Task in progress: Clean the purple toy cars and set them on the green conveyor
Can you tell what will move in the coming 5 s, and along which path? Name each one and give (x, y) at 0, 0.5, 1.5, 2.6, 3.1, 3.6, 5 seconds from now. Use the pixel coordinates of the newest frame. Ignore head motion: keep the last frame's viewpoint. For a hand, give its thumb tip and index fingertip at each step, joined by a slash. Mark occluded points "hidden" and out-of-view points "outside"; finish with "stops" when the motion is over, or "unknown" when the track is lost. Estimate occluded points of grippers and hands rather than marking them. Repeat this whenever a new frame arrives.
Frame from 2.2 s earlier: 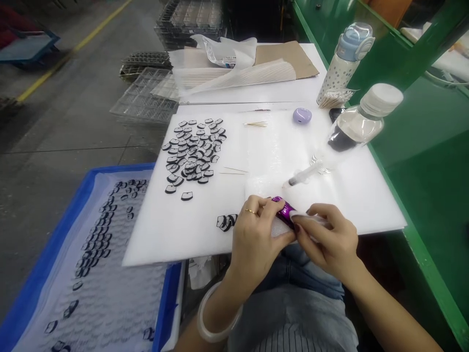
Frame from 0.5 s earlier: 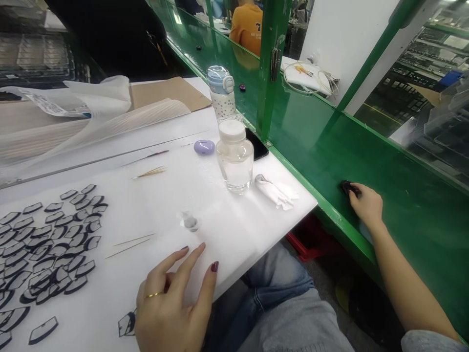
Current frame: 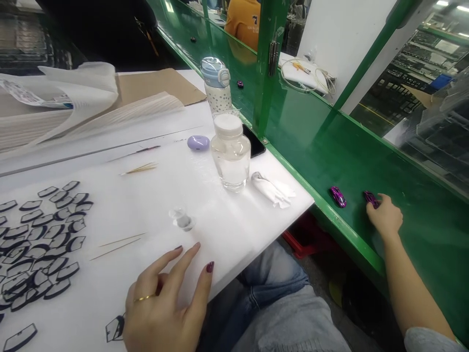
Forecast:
purple toy car: (372, 199) (194, 277) (202, 263) (204, 265) (206, 262) stops
plastic syringe: (182, 220) (182, 220) (238, 225) (226, 251) (225, 267) (219, 228) (165, 223)
left hand: (202, 266)/(198, 246) (196, 285)/(186, 252) (208, 278)/(190, 250) (209, 277)/(191, 251) (214, 272)/(192, 249) (220, 268)/(196, 251) (90, 348)/(84, 338)
right hand: (371, 201)/(377, 194) (213, 263)/(186, 277) (244, 202)/(240, 246) (235, 234)/(224, 267) (221, 274)/(231, 276) (135, 224)/(191, 264) unknown

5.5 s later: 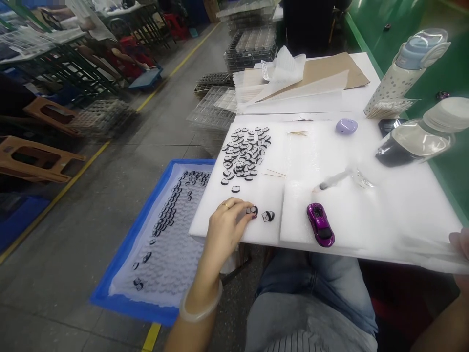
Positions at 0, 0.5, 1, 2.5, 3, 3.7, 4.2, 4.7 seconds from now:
purple toy car: (320, 224) (320, 224) (320, 224) (320, 212) (320, 212) (320, 222) stops
white cleaning cloth: (379, 222) (362, 237) (350, 248) (320, 229) (357, 218) (339, 226) (340, 228) (348, 231)
black-edged toy car window: (248, 210) (243, 207) (311, 218) (313, 229) (316, 226) (323, 233) stops
left hand: (251, 211)/(253, 207) (247, 209)/(245, 205) (309, 214)/(317, 208) (319, 229)/(320, 220) (317, 225)/(319, 218) (326, 235)/(325, 221) (314, 230)/(321, 217) (321, 238)/(322, 219)

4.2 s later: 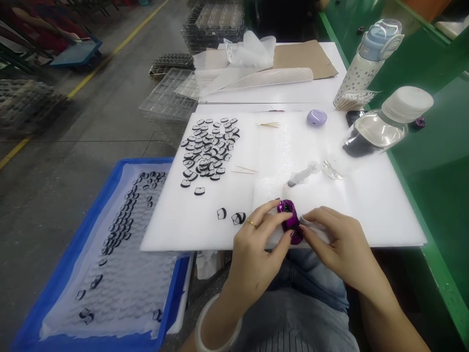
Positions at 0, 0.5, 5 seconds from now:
purple toy car: (290, 221) (292, 222) outside
purple toy car: (418, 124) (418, 124) (402, 184)
white cleaning cloth: (311, 225) (317, 228) (348, 192)
left hand: (285, 230)/(291, 216) (293, 237)/(292, 218) unknown
right hand: (305, 226)/(303, 227) (317, 231)/(311, 225) (400, 197)/(401, 183)

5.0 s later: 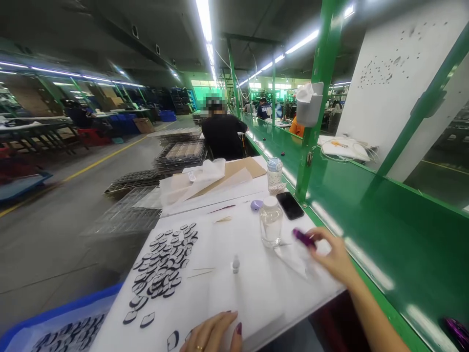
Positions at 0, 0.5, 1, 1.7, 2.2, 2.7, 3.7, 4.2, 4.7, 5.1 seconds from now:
purple toy car: (304, 239) (235, 312) (249, 322) (248, 317) (249, 317) (249, 318) (252, 314) (252, 313) (253, 317) (243, 308)
plastic syringe: (235, 263) (241, 260) (250, 271) (283, 268) (282, 270) (279, 276) (278, 310) (271, 300) (258, 252) (251, 254)
wooden toothpick: (204, 269) (204, 269) (204, 269) (204, 269) (204, 269) (204, 269) (204, 269) (204, 269) (204, 269) (214, 279)
right hand: (310, 246)/(307, 236) (234, 280)/(233, 266) (256, 281)/(243, 285) (283, 253)/(276, 293) (282, 255)/(275, 293) (281, 268)/(273, 297) (233, 327)/(272, 328) (224, 332)/(258, 334) (251, 248)/(252, 273) (296, 275)/(290, 264)

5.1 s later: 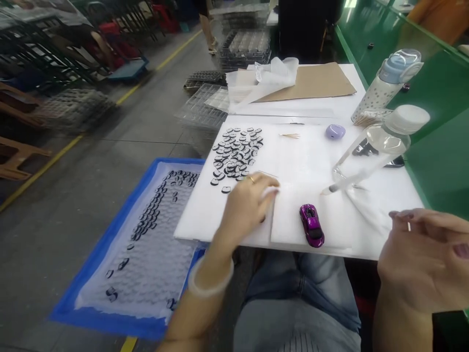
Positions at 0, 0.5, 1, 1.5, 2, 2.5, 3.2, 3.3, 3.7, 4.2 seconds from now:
white cleaning cloth: (369, 211) (369, 211) (369, 211) (369, 211) (365, 195) (379, 216) (425, 213) (428, 213) (411, 123) hidden
black-edged toy car window: (244, 211) (244, 211) (244, 211) (244, 211) (244, 211) (244, 211) (239, 214) (239, 214) (232, 213) (289, 227)
wooden toothpick: (278, 188) (299, 235) (319, 234) (314, 244) (287, 199) (291, 204) stops
left hand: (277, 190)/(281, 188) (285, 221)/(296, 232) (317, 243)/(313, 212) (311, 239)/(323, 243) (292, 205)/(297, 198) (239, 211)/(240, 210) (245, 212)/(240, 213) (245, 212)/(240, 213) (239, 216)/(235, 211) (283, 230)/(286, 216)
right hand: (439, 242)/(433, 224) (341, 266)/(342, 247) (328, 247)/(329, 240) (319, 255)/(315, 250) (354, 189)/(351, 191) (376, 192)/(377, 203) unknown

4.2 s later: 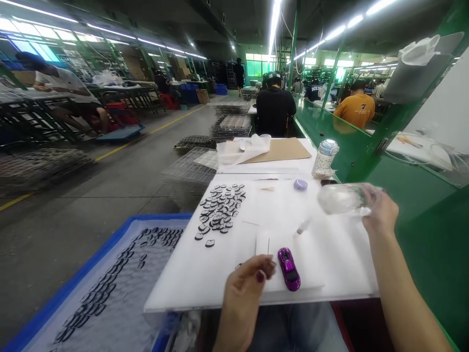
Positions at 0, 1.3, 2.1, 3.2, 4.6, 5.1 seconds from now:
white cleaning cloth: hidden (284, 265) (297, 273) (290, 270) (325, 231) (331, 244)
black-edged toy car window: (265, 268) (280, 270) (287, 274) (286, 276) (281, 272) (282, 270)
left hand: (259, 270)/(263, 259) (288, 270)/(289, 264) (289, 273)/(290, 266) (291, 272)/(290, 266) (284, 272)/(286, 266) (285, 275)/(284, 263)

